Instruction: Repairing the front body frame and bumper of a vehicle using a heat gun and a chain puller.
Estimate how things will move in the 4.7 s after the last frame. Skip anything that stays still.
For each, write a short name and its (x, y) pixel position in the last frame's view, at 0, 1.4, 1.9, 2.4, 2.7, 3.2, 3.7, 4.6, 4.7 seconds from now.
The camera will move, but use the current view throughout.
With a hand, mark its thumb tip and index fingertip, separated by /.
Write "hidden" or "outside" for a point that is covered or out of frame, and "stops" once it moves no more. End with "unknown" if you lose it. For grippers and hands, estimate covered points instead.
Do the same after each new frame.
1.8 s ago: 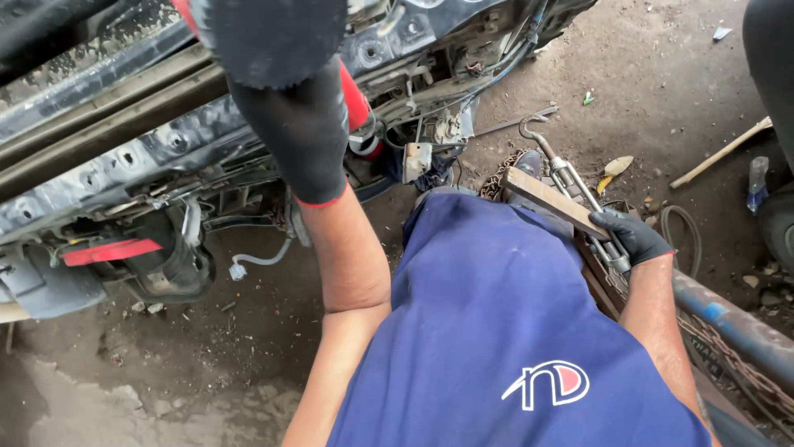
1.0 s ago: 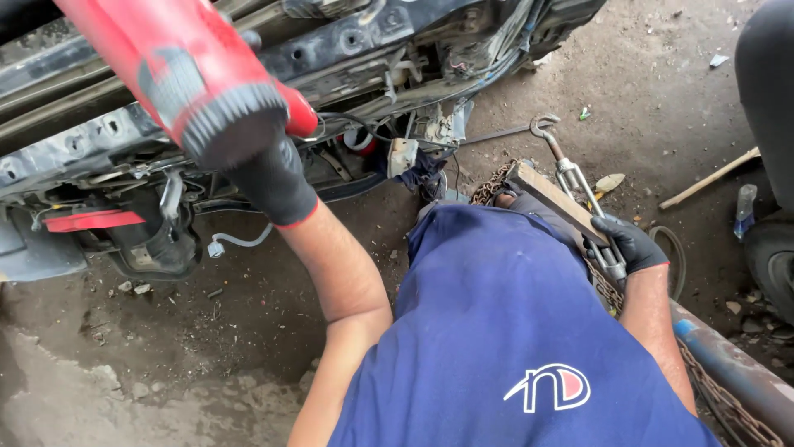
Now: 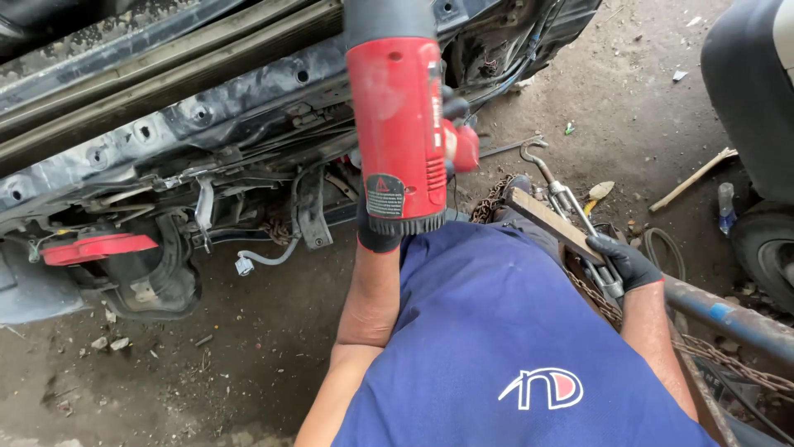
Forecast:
red heat gun: (397, 124) outside outside outside outside hidden hidden hidden hidden
metal turnbuckle with hook: (572, 209) (596, 190) (606, 178) (620, 188) (657, 173) (776, 174) outside outside outside
flat wooden block: (555, 223) (564, 204) (573, 193) (577, 206) (603, 204) (700, 194) outside outside outside
left hand: (327, 141)/(296, 119) outside (187, 51)/(164, 6) (558, 125)/(566, 118) (664, 116)/(670, 137) outside outside outside outside
right hand: (592, 238)/(583, 239) (608, 221)/(603, 221) (617, 210)/(614, 213) (628, 224)/(623, 226) (660, 216)/(653, 220) (753, 221)/(735, 216) outside outside outside

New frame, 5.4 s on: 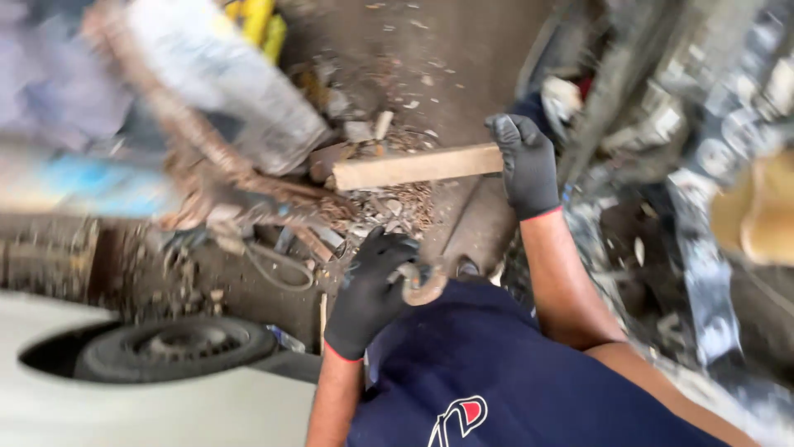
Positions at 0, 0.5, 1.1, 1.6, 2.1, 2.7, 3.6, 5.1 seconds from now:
metal turnbuckle with hook: (409, 276) (410, 235) (492, 236) (466, 151) (524, 229) (556, 260) (585, 305) (575, 323)
flat wooden block: (419, 166) (683, 183) hidden hidden hidden hidden outside outside
left hand: (412, 280)/(413, 258) (425, 235)/(425, 221) (485, 240)/(492, 222) (555, 175)/(570, 159) (460, 243)/(466, 219) (508, 254)/(511, 232) (527, 282)/(542, 276) (536, 322)/(529, 304)
right hand: (495, 123)/(488, 127) (779, 261)/(759, 237) (746, 99)/(760, 92) (585, 172)/(587, 154) (664, 256)/(640, 237) (667, 305)/(660, 286) (672, 355)/(667, 337) (662, 336)/(635, 328)

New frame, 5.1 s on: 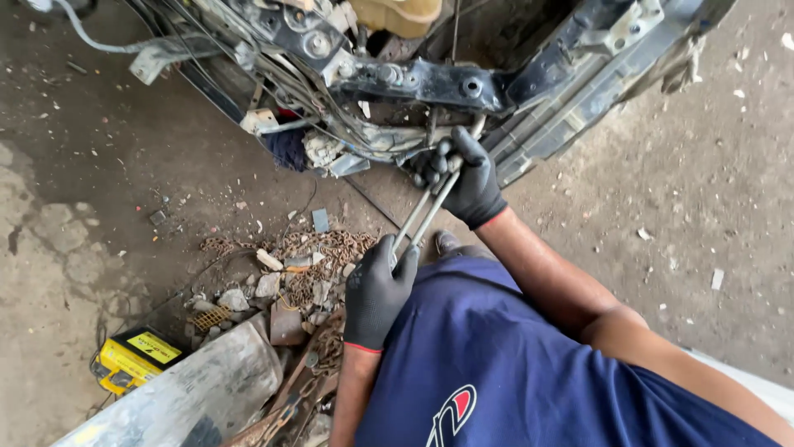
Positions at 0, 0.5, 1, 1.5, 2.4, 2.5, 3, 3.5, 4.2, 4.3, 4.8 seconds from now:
left hand: (412, 245)/(399, 242) (418, 251)/(391, 244) (413, 241)/(398, 236) (422, 237)/(412, 220) (423, 237)/(388, 234) (419, 240)/(392, 234) (408, 239)/(399, 241) (413, 237)/(397, 223) (421, 247)/(387, 252) (418, 246)/(385, 247) (423, 257)/(420, 255)

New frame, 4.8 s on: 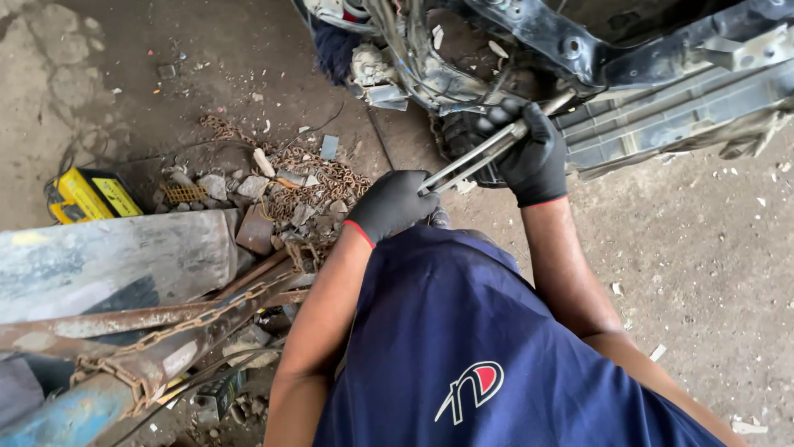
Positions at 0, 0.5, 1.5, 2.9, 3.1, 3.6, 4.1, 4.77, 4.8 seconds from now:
metal turnbuckle with hook: (471, 159) (467, 149) (462, 147) (474, 150) (464, 163) (454, 160) (429, 155) (438, 139) (438, 137)
left hand: (437, 203)/(433, 201) (417, 176)/(418, 147) (431, 184)/(406, 174) (421, 186)/(410, 170) (394, 221)/(376, 210) (379, 212)/(379, 201) (389, 199)/(380, 203) (402, 176)/(394, 183) (402, 176)/(394, 183)
right hand: (534, 104)/(509, 104) (528, 102)/(503, 98) (528, 102)/(505, 93) (549, 97)/(537, 100) (554, 100)/(541, 104) (535, 99)/(522, 104) (478, 99)/(465, 103) (401, 192)/(378, 164) (402, 191)/(381, 166)

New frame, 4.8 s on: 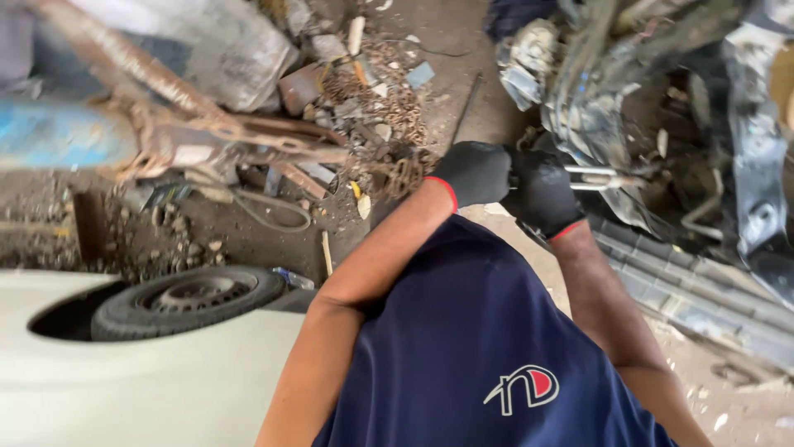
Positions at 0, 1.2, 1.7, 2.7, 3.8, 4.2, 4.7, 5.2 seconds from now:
metal turnbuckle with hook: (573, 178) (496, 218) (504, 236) (491, 219) (520, 250) (531, 234) (514, 225) (502, 245)
rusty chain: (323, 154) (363, 165) (346, 163) (351, 152) (348, 142) (347, 145) (378, 147) (381, 164)
left hand: (510, 179)/(495, 177) (406, 187)/(394, 191) (417, 146)/(389, 147) (415, 125)/(408, 130) (433, 162)/(426, 140) (420, 150)/(412, 140) (381, 203)/(380, 197) (350, 105)/(352, 95)
right hand: (497, 190)/(504, 156) (488, 191)/(494, 160) (492, 196)/(495, 169) (493, 189)/(506, 156) (446, 180)/(446, 139) (448, 168)/(448, 131) (450, 157)/(450, 132) (446, 184)/(452, 170)

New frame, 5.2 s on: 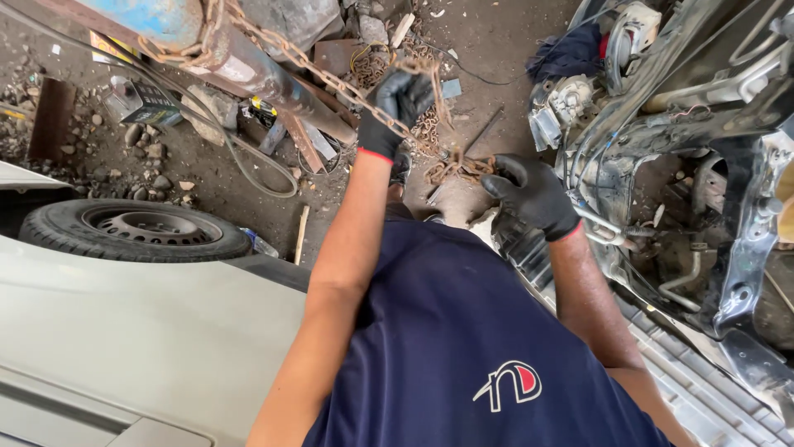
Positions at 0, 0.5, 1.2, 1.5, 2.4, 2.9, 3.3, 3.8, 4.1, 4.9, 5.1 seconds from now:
metal turnbuckle with hook: (593, 223) (523, 200) stops
rusty chain: (422, 143) (428, 135) (430, 141) (444, 144) (450, 151) (453, 146) (453, 143) (453, 145) (451, 136) (465, 126) (461, 115)
left hand: (406, 78)/(411, 69) (432, 51)/(450, 32) (437, 72)/(447, 55) (439, 102)/(457, 94) (463, 191)/(475, 167) (474, 178)/(477, 166) (470, 177)/(480, 148) (460, 177)/(472, 160) (466, 170)/(475, 143) (465, 150)/(475, 129) (461, 162)/(466, 134)
right hand: (485, 179)/(491, 169) (460, 174)/(465, 155) (484, 142)/(478, 146) (524, 129)/(510, 120) (459, 91)/(458, 92) (495, 152)/(496, 150) (489, 182)/(499, 172) (486, 143)/(473, 130) (509, 163)/(494, 163) (486, 121)/(491, 121) (491, 109)/(497, 117)

